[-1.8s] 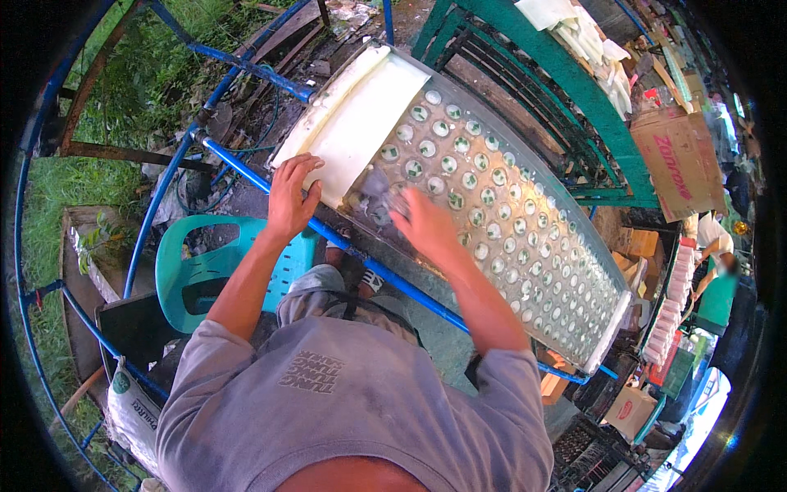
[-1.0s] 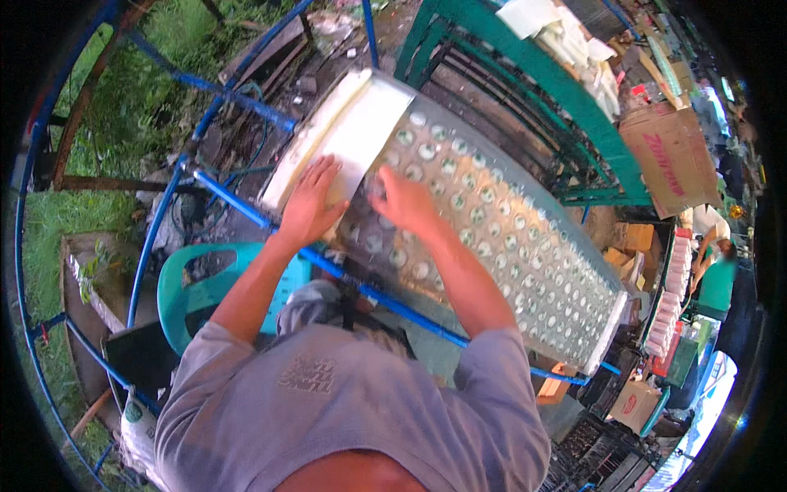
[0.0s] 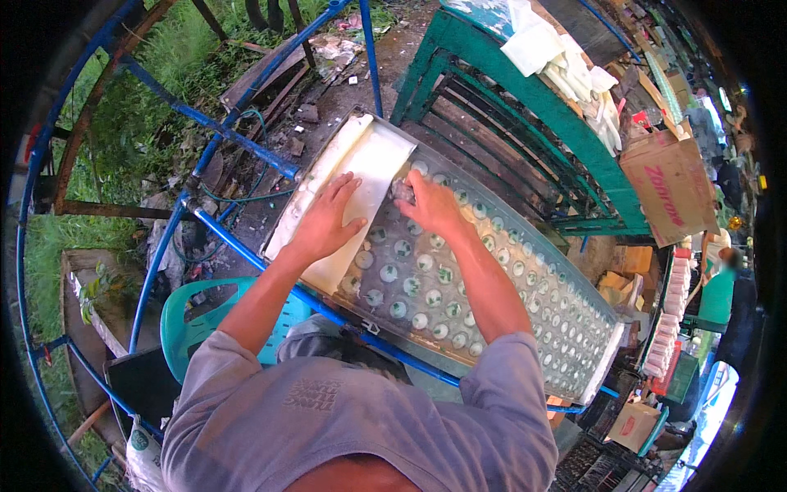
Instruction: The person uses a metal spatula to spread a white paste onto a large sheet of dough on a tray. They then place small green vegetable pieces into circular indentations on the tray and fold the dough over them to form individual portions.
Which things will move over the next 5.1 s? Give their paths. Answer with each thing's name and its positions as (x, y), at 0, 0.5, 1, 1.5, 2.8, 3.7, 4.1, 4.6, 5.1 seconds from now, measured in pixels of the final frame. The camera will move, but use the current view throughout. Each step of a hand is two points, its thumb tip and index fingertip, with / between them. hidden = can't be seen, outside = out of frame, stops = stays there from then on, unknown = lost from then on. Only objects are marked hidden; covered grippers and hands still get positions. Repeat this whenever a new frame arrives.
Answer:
large white rectangular slab: (354, 205) (350, 202) (349, 202) (376, 231) (513, 182) hidden hidden hidden hidden
metal scraper with black and yellow handle: (401, 191) (405, 172) (434, 179) (446, 258) (475, 300) (450, 292) (394, 235) (355, 226) (425, 195)
left hand: (361, 221)/(358, 180) (361, 199)/(357, 159) (371, 145)/(370, 134) (376, 212)/(371, 188) (541, 113)/(542, 104) (361, 195)/(364, 170) (303, 244)/(298, 224) (303, 227)/(300, 211) (325, 189)/(326, 158)
right hand: (403, 204)/(415, 184) (399, 183)/(413, 165) (431, 198)/(452, 181) (431, 262)/(450, 243) (507, 223)/(521, 195) (433, 311)/(448, 285) (402, 253)/(411, 230) (371, 246)/(382, 227) (457, 191)/(460, 174)

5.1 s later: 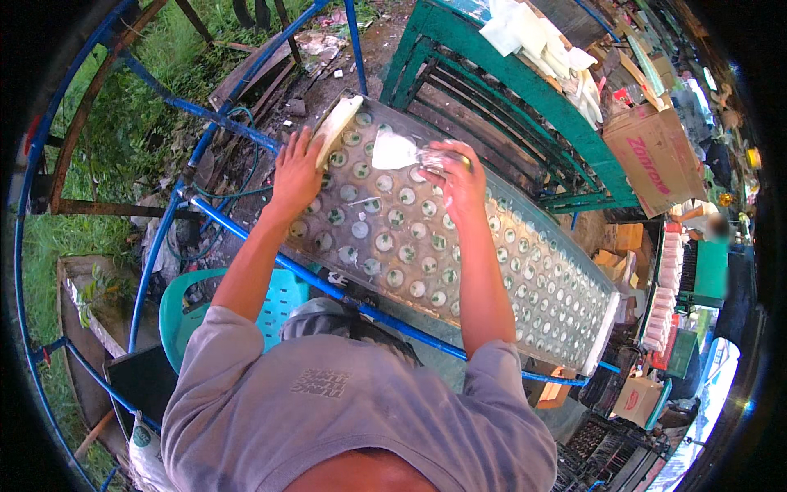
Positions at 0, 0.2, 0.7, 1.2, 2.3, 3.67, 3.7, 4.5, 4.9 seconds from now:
metal scraper with black and yellow handle: (416, 156) (397, 104) (366, 106) (343, 148) (392, 135) (384, 285) (379, 270) (491, 304) (478, 338)
left hand: (319, 167)/(319, 137) (311, 171)/(311, 139) (314, 172)/(315, 140) (289, 189)/(306, 176) (381, 272)/(380, 254) (314, 293)/(339, 287) (312, 298)/(338, 291) (371, 328)/(389, 314) (373, 323)/(394, 311)
right hand: (444, 158)/(446, 143) (396, 106)/(396, 91) (367, 118)/(367, 105) (345, 178)/(337, 155) (388, 159)/(377, 137) (380, 272)/(359, 262) (373, 264)/(352, 252) (459, 292)/(452, 284) (458, 326)/(447, 321)

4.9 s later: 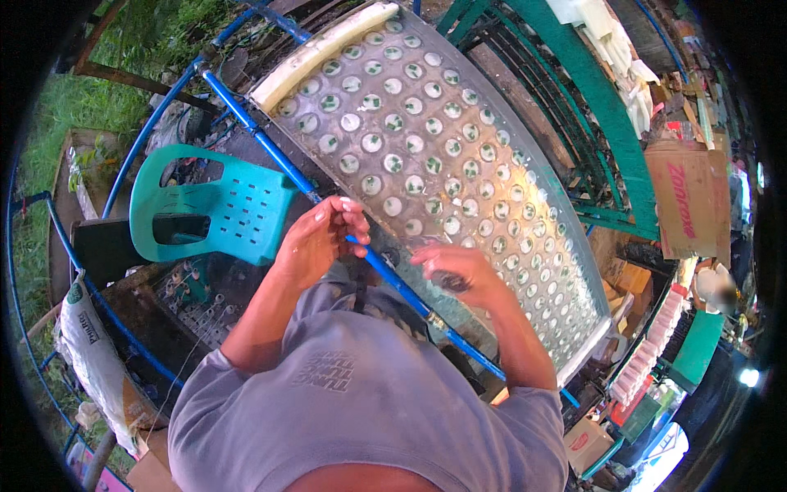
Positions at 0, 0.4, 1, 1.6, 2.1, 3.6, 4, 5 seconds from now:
metal scraper with black and yellow handle: (443, 276) (318, 143) (539, 171) (498, 146) (415, 235) (443, 283) (589, 338) (540, 358)
left hand: (323, 209)/(355, 210) (302, 213)/(346, 212) (425, 243)/(442, 245) (341, 221)/(362, 219) (339, 164)/(365, 169) (429, 203)/(445, 213) (529, 288)/(522, 290) (575, 324)/(570, 330)
right hand: (426, 264)/(414, 251) (322, 163)/(302, 149) (521, 181)/(523, 167) (483, 160)/(478, 146) (411, 240)/(407, 231) (435, 283)/(439, 276) (594, 336)/(589, 327) (547, 350)/(551, 353)

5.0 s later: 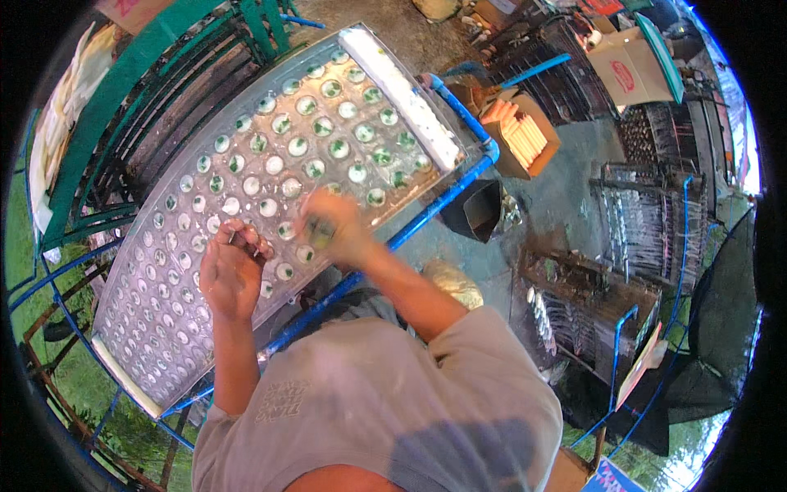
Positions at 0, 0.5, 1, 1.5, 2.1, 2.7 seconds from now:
metal scraper with black and yellow handle: (320, 229) (298, 275) (300, 179) (251, 153) (272, 176) (200, 325)
left hand: (207, 242)/(234, 226) (181, 280)/(200, 264) (226, 290)/(210, 267) (247, 261)/(230, 233) (261, 276)/(256, 255) (208, 338)/(188, 336)
right hand: (314, 210)/(319, 204) (287, 256)/(296, 252) (261, 223)/(267, 220) (240, 172)/(239, 160) (259, 150)/(264, 149) (202, 325)/(192, 313)

